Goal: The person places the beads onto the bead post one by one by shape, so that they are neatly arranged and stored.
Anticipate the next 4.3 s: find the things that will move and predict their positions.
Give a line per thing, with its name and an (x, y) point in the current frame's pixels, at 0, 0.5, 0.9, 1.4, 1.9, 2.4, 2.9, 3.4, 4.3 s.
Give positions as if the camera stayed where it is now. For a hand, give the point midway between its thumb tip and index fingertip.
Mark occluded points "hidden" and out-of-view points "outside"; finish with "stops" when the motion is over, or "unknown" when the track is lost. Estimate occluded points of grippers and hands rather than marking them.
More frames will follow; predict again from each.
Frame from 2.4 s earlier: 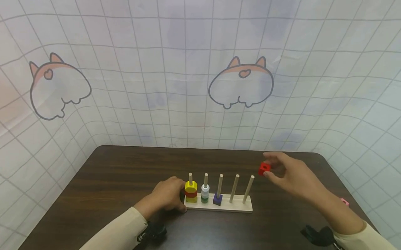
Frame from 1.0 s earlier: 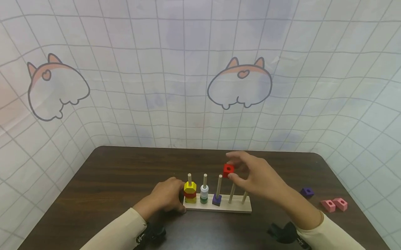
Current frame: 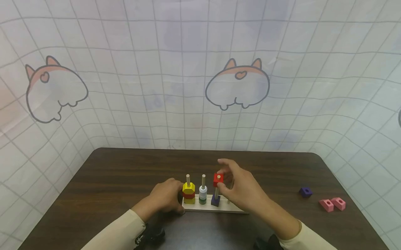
red cube bead: (219, 180) (218, 187) (217, 193) (216, 197) stops
purple cube bead: (306, 192) (306, 192) (306, 192) (306, 192) (306, 192) (306, 192) (305, 192) (305, 191) (296, 189)
right hand: (218, 171) (225, 172) (224, 179) (223, 182) (230, 198) (245, 211) (278, 192) (296, 187) (289, 183)

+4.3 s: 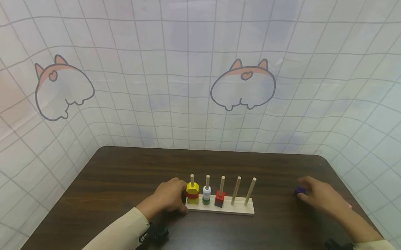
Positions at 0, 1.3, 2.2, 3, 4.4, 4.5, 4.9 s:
purple cube bead: (301, 191) (263, 168) (241, 170) (225, 174) (221, 191) stops
right hand: (294, 185) (260, 167) (239, 170) (223, 169) (231, 178) (230, 178) (229, 185)

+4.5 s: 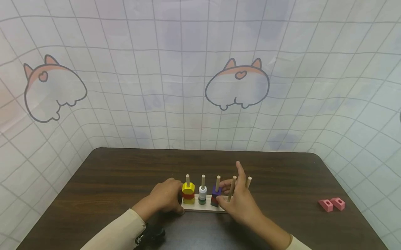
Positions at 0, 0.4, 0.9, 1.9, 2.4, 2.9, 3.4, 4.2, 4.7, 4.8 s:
pink trapezoid bead: (326, 205) (326, 205) (326, 205) (326, 205) (326, 205) (322, 202) (312, 200) (281, 190) (269, 180) (267, 177)
right hand: (226, 178) (224, 184) (236, 206) (296, 196) (314, 196) (312, 194) (307, 194) (279, 185) (267, 177) (265, 176)

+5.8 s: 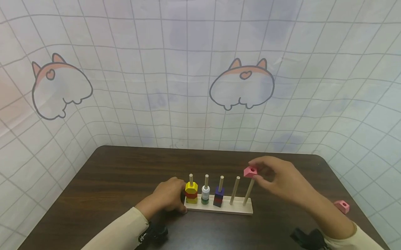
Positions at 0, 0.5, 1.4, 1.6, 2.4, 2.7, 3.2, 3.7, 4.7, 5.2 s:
pink trapezoid bead: (251, 172) (241, 175) (236, 185) (235, 189) (232, 200) stops
right hand: (249, 171) (239, 173) (236, 178) (236, 179) (232, 190) (231, 191) (235, 191) (268, 188) (331, 196) (332, 195)

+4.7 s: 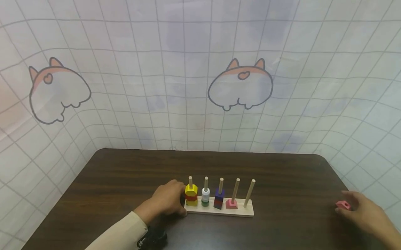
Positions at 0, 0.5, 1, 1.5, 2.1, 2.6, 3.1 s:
pink trapezoid bead: (343, 206) (342, 206) (316, 192) (295, 182) (274, 174) (253, 173) (241, 176)
right hand: (333, 196) (333, 195) (309, 186) (288, 180) (269, 173) (248, 173) (238, 175)

